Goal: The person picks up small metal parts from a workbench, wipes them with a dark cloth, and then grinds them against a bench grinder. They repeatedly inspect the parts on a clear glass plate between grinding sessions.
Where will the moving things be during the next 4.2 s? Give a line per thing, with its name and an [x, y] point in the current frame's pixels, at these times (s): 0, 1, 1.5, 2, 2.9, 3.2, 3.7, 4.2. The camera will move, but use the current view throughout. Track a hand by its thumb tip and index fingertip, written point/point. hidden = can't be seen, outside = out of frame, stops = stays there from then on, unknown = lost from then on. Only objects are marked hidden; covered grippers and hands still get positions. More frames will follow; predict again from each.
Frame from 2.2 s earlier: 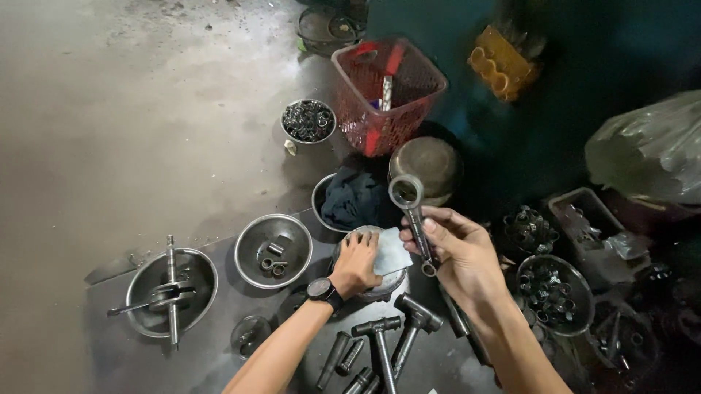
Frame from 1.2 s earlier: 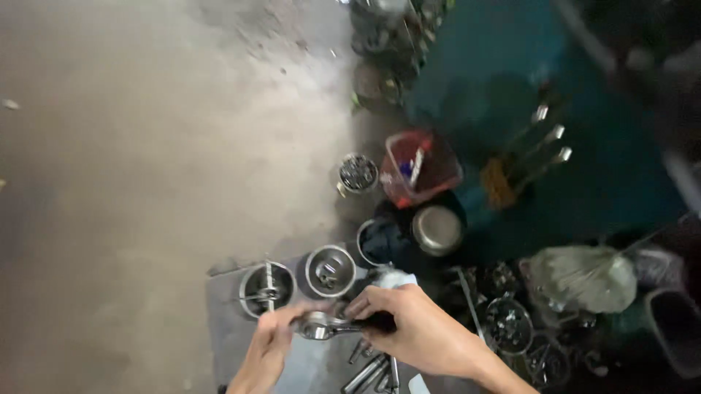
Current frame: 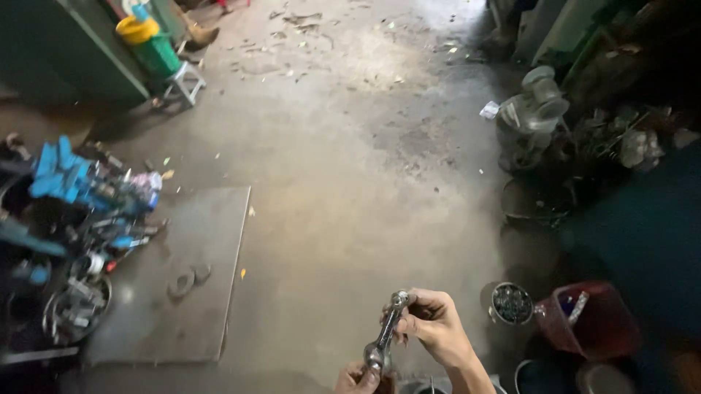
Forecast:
steel connecting rod: [388, 328] [488, 87] [553, 62] [519, 133] [531, 144] [527, 146] stops
left hand: [375, 372]/[381, 367] [475, 93]/[483, 104] [541, 62]/[549, 73] [502, 131]/[501, 135] [527, 135]/[528, 134] [525, 144]/[526, 141] [521, 147]/[520, 149] [520, 146]/[518, 151]
right hand: [398, 319]/[396, 317] [499, 71]/[501, 78] [564, 55]/[568, 60] [523, 133]/[524, 134] [532, 150]/[534, 151] [529, 151]/[531, 152] [528, 151]/[529, 153] [530, 146]/[530, 148]

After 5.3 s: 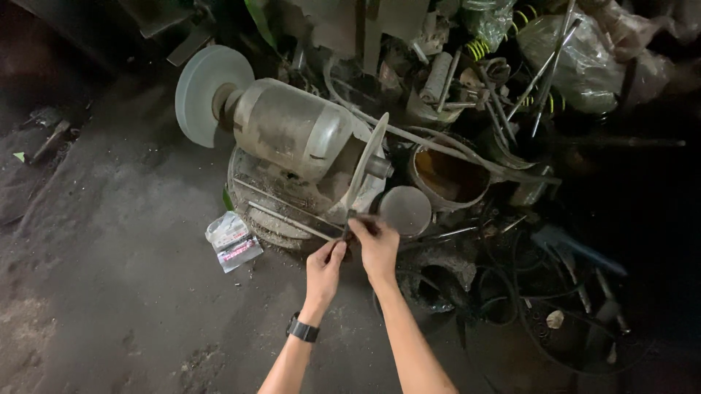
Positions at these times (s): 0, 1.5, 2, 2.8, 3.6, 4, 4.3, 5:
steel connecting rod: [347, 231] [350, 228] [349, 229] [335, 250] [349, 221] [345, 225] [336, 244] [345, 247]
left hand: [342, 244]/[342, 240] [342, 239]/[347, 241] [343, 241]/[348, 243] [336, 260]/[328, 249] [344, 232]/[344, 229] [340, 236]/[344, 233] [336, 253]/[335, 246] [345, 260]/[342, 249]
right hand: [355, 222]/[356, 220] [356, 219]/[358, 216] [356, 220]/[357, 219] [352, 238]/[347, 232] [358, 212]/[359, 211] [353, 217]/[352, 217] [348, 235]/[349, 233] [355, 239]/[352, 237]

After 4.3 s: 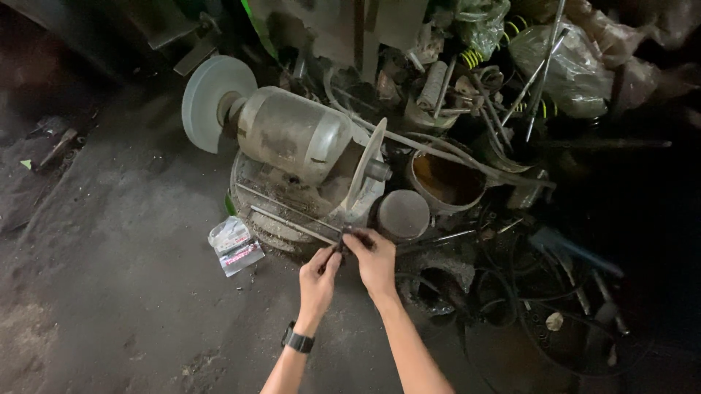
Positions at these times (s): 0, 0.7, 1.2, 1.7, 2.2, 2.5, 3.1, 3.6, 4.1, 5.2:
steel connecting rod: [337, 246] [346, 250] [357, 230] [353, 227] [352, 228] [347, 234] [342, 252] [343, 250] [343, 252] [395, 245]
left hand: [337, 256]/[337, 248] [346, 262]/[343, 251] [357, 241]/[354, 239] [351, 237]/[353, 245] [348, 239]/[349, 240] [344, 244]/[346, 244] [343, 262]/[337, 251] [345, 261]/[340, 250] [345, 262]/[342, 252] [266, 191]/[263, 188]
right hand: [350, 238]/[350, 236] [357, 241]/[354, 240] [365, 225]/[365, 225] [362, 219]/[362, 218] [359, 220]/[360, 223] [355, 226]/[357, 228] [355, 245]/[352, 242] [357, 243]/[354, 241] [357, 245]/[354, 241] [410, 229]/[404, 226]

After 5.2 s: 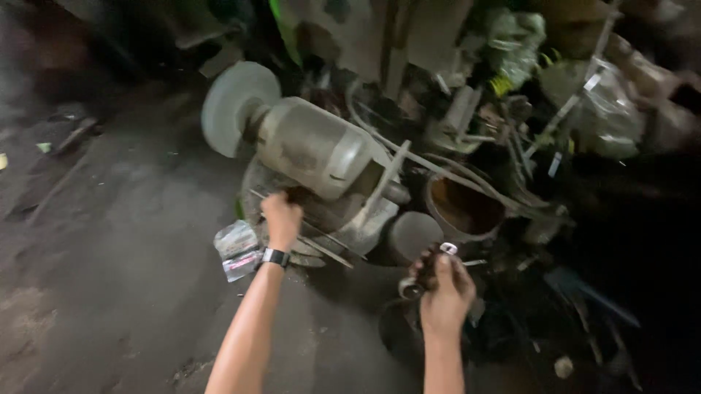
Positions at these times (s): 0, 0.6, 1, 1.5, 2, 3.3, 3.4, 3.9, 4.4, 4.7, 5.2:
steel connecting rod: [427, 270] [403, 329] hidden hidden hidden hidden hidden hidden hidden outside outside
left hand: [292, 203]/[290, 199] [363, 302]/[390, 331] unknown
right hand: [444, 256]/[437, 252] [449, 289]/[431, 274] unknown

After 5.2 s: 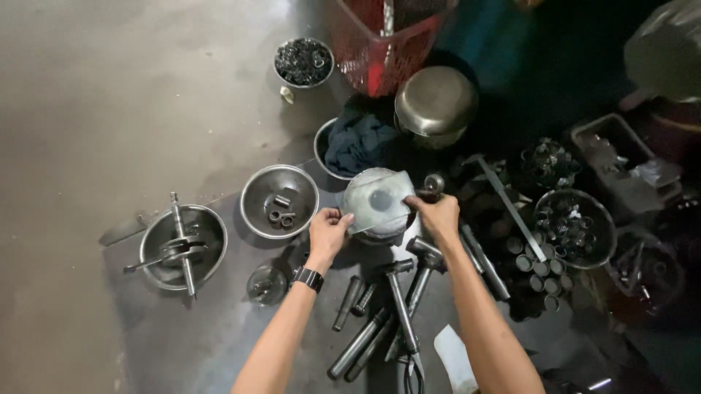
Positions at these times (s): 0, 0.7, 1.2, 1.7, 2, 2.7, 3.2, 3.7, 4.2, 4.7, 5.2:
steel connecting rod: [433, 193] [464, 227] [265, 195] hidden hidden hidden hidden hidden hidden hidden hidden
clear glass plate: [379, 202] [374, 183] hidden hidden hidden hidden hidden hidden hidden hidden hidden
left hand: [351, 217]/[343, 219] [346, 269]/[344, 156] unknown
right hand: [410, 199]/[417, 198] [443, 200]/[445, 225] [209, 146]/[221, 180] unknown

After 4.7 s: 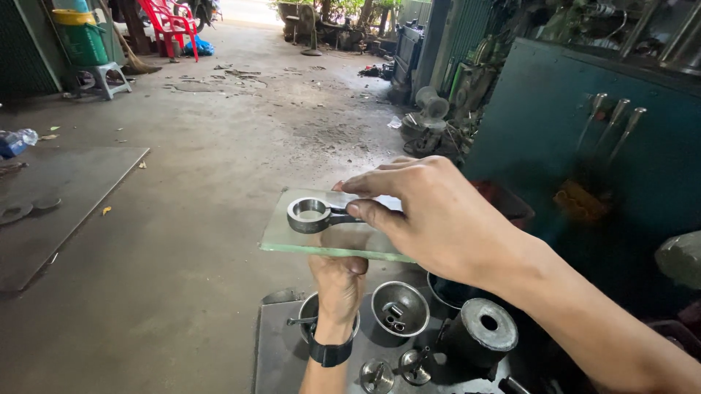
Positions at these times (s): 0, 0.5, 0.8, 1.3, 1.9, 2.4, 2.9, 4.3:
steel connecting rod: [346, 216] [388, 189] [388, 207] [384, 221] [376, 222] [367, 224] [360, 227] hidden
clear glass plate: [354, 224] [378, 227] [382, 228] [382, 230] [375, 232] [367, 233] [358, 236] [485, 313]
left hand: [362, 254]/[340, 194] [385, 249]/[371, 220] [397, 254]/[380, 211] [402, 251]/[367, 195] [395, 268]/[360, 191] [383, 267]/[353, 191] [366, 282]/[343, 199] [512, 344]/[476, 279]
right hand: [357, 207]/[343, 186] [394, 206]/[389, 187] [403, 216]/[390, 209] [406, 204]/[390, 193] [404, 211]/[390, 197] [403, 206]/[389, 191] [395, 205]/[382, 193] [520, 327]/[505, 296]

